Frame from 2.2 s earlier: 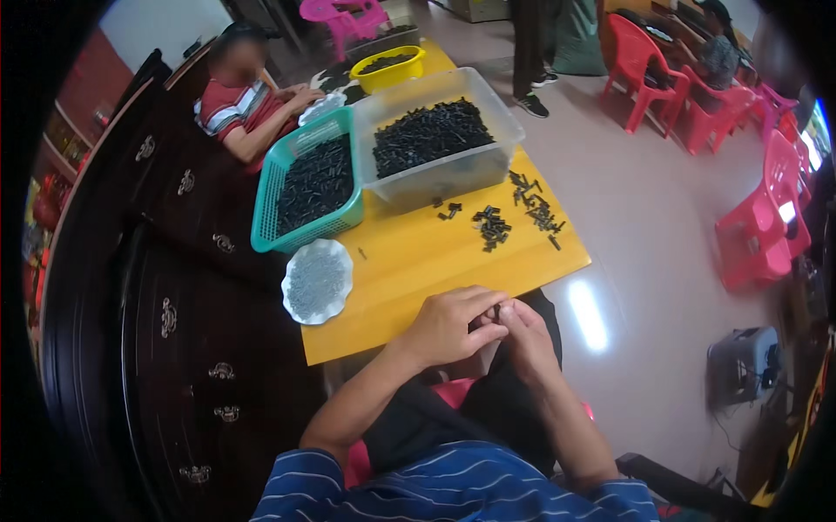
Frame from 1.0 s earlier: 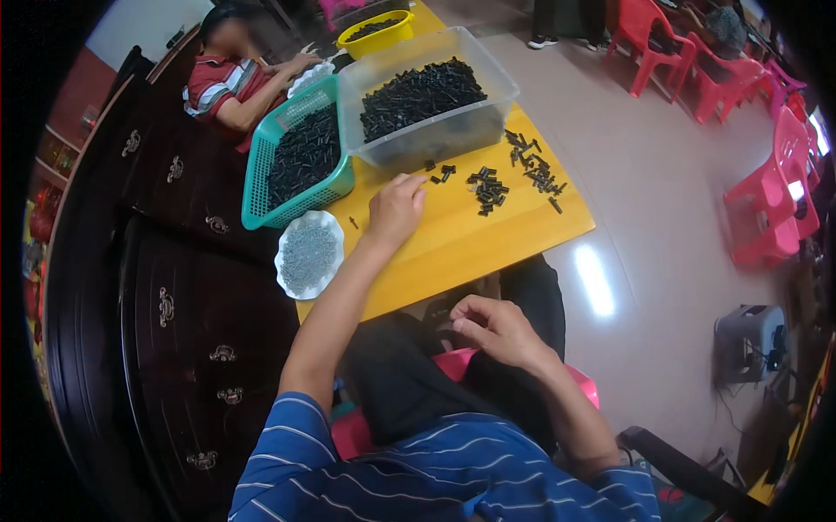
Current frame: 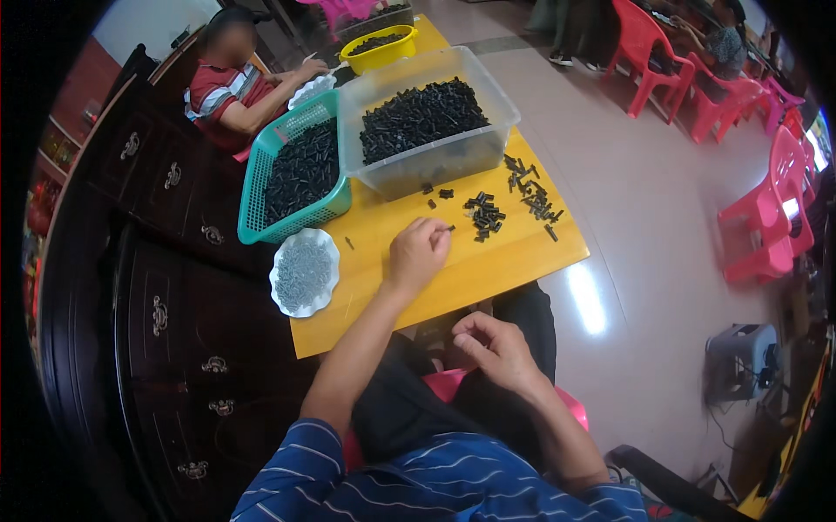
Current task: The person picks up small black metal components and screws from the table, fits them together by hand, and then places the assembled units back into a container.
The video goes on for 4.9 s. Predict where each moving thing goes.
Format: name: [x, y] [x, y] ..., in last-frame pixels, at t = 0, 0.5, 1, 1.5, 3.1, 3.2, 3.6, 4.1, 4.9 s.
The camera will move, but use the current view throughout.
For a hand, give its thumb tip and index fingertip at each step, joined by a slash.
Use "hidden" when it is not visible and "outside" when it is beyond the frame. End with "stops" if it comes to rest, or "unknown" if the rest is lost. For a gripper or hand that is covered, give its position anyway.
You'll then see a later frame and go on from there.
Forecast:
small black metal component: [449, 228] [476, 308] [487, 305] [485, 309] hidden hidden hidden hidden hidden
left hand: [443, 229]/[442, 225] [467, 310]/[468, 306] [451, 241]/[453, 232] [467, 215]/[465, 209] [479, 312]/[478, 305] [478, 312]/[477, 306] [476, 312]/[470, 313] [475, 324]/[473, 319] [470, 322]/[467, 317]
right hand: [460, 337]/[460, 335] [478, 317]/[482, 304] [490, 306]/[488, 304] [488, 312]/[485, 309] [487, 300]/[482, 311] [487, 301]/[482, 312] [488, 303]/[485, 314] [487, 310]/[485, 326] [483, 311]/[480, 323]

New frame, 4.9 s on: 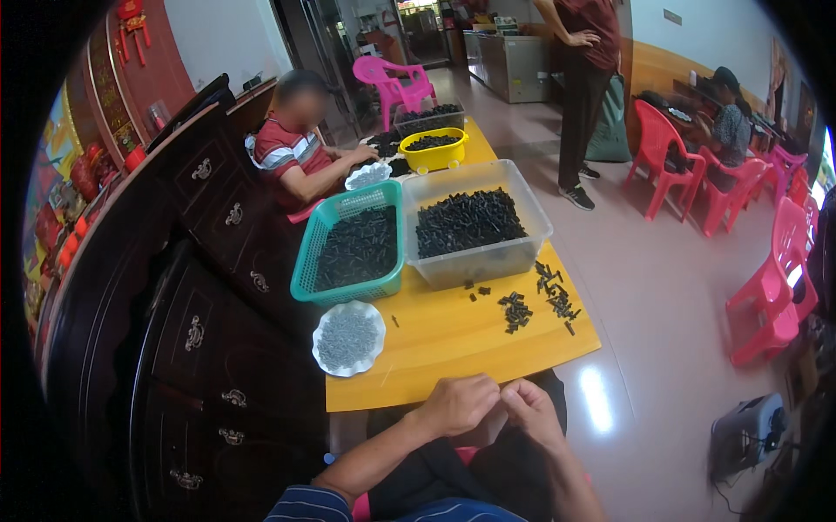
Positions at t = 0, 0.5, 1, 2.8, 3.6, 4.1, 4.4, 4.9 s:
left hand: [495, 395]/[493, 391] [513, 395]/[512, 390] [501, 391]/[504, 388] [481, 380]/[481, 377] [483, 384]/[482, 380] [477, 392]/[477, 388] [478, 397]/[478, 392] [480, 392]/[484, 388]
right hand: [506, 388]/[503, 397] [527, 379]/[515, 391] [523, 377]/[513, 385] [502, 385]/[499, 396] [501, 384]/[489, 388] [494, 390]/[489, 393] stops

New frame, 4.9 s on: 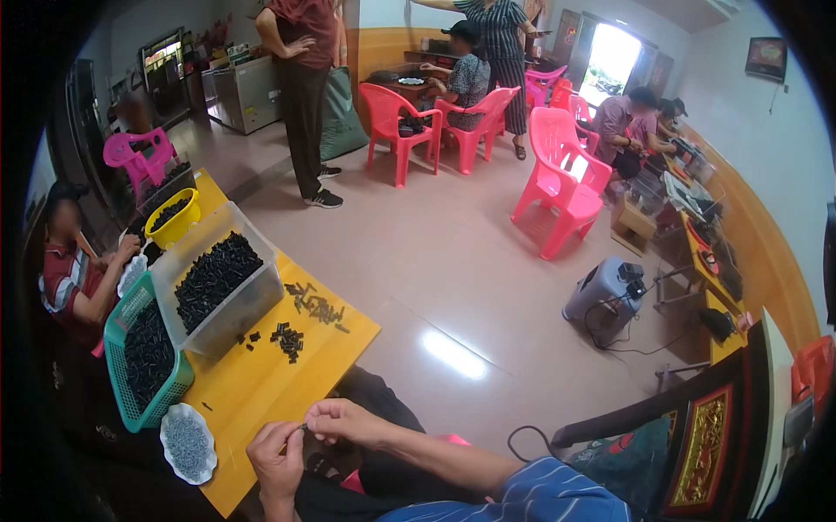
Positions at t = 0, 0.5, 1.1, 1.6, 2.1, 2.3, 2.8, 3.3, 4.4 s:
small black metal sleeve piece: [249, 347] [249, 347] [249, 347] [249, 347] [249, 347] [251, 348] [265, 382] hidden [264, 360]
left hand: [297, 430]/[296, 425] [307, 430]/[304, 419] [302, 432]/[302, 422] [292, 415]/[288, 404] [250, 351]/[247, 340] [252, 352]/[250, 344] [265, 385]/[261, 380] [264, 355]/[260, 350] [261, 332]/[259, 330]

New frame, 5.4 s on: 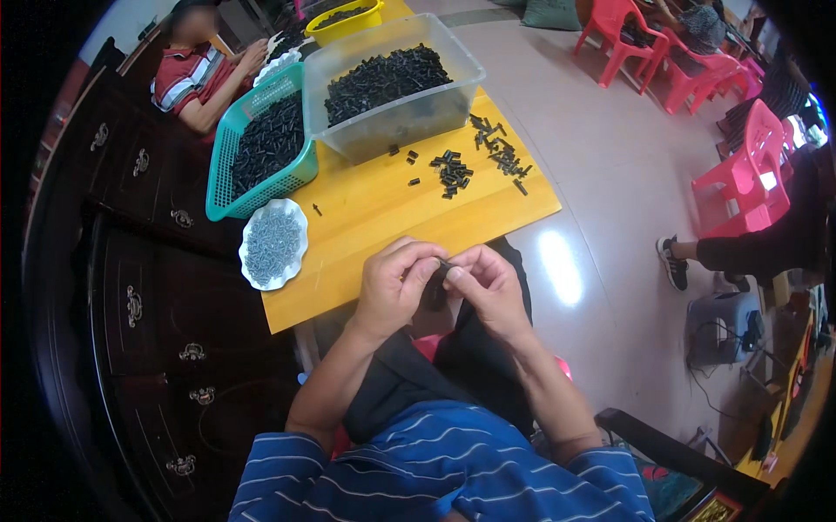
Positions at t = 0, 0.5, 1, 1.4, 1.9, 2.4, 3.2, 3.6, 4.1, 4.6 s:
left hand: [434, 258]/[437, 251] [440, 253]/[445, 250] [438, 255]/[441, 249] [444, 262]/[446, 232] [448, 267]/[460, 233] [452, 279]/[464, 252] [466, 292]/[457, 259] [460, 295]/[454, 247] [454, 285]/[456, 260] [454, 282]/[455, 261]
right hand: [452, 268]/[450, 264] [456, 265]/[466, 259] [451, 265]/[455, 256] [461, 257]/[456, 255] [463, 257]/[456, 257] [468, 266]/[450, 270] [463, 272]/[444, 277] [458, 276]/[445, 279] [459, 271]/[451, 280] [461, 273]/[453, 281]

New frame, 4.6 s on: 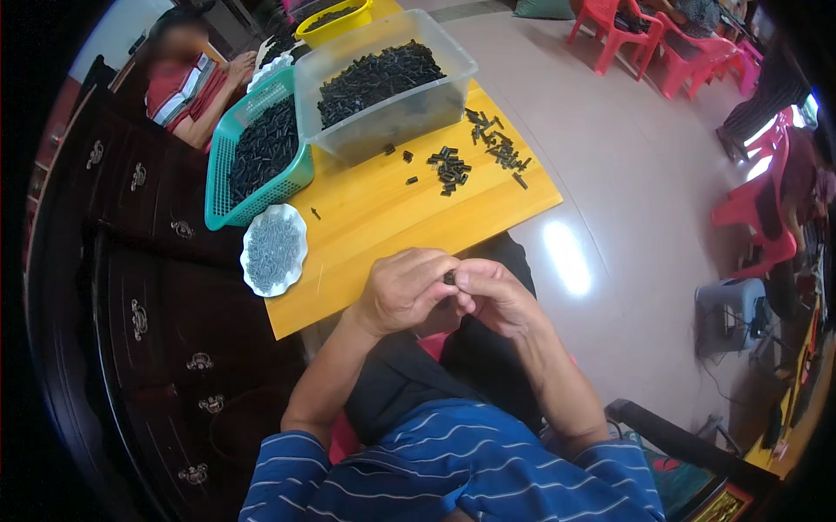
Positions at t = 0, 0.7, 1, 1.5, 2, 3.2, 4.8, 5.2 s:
small black metal sleeve piece: [411, 180] [411, 180] [411, 180] [411, 180] [415, 196] [428, 266] [441, 276] [448, 273]
left hand: [454, 283]/[454, 261] [422, 293]/[427, 282] [264, 168]/[257, 151] [396, 191]/[395, 174] [411, 199]/[411, 195] [424, 266]/[425, 253] [437, 276]/[438, 257] [443, 277]/[445, 250]
right hand: [461, 273]/[453, 282] [445, 291]/[439, 293] [445, 278]/[443, 282] [446, 278]/[441, 282] [451, 269]/[448, 274] [447, 270]/[441, 267] [451, 272]/[454, 263] [453, 269]/[460, 265]

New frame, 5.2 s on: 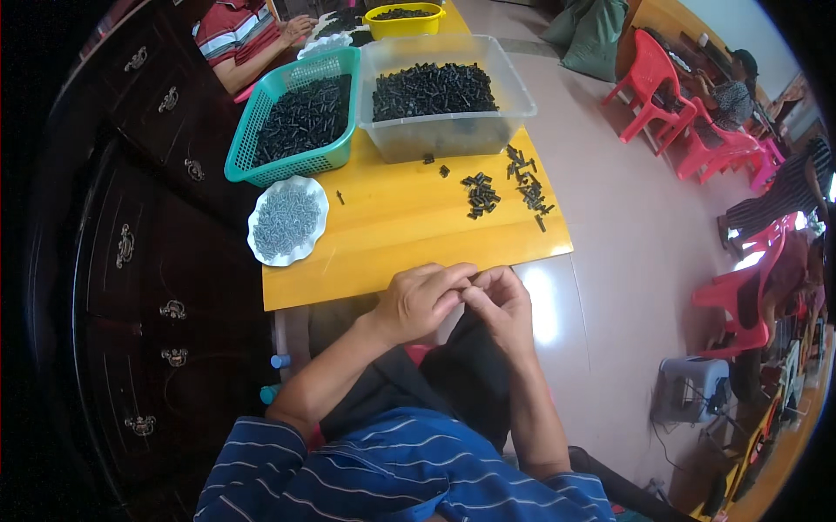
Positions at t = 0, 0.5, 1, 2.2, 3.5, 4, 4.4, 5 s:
small black metal component: [444, 171] [444, 171] hidden [441, 178] [452, 289] [456, 307] [441, 304] [446, 293]
left hand: [457, 292]/[469, 268] [475, 288]/[489, 262] [444, 180]/[448, 169] [433, 181]/[438, 174] [434, 284]/[444, 254] [436, 306]/[444, 288] [425, 295]/[425, 292] [431, 285]/[433, 280]
right hand: [466, 287]/[474, 285] [488, 280]/[486, 271] [486, 278]/[471, 284] [468, 273]/[454, 281] [447, 290]/[438, 301] [454, 301]/[441, 313] [439, 304]/[426, 314] [451, 303]/[442, 292]

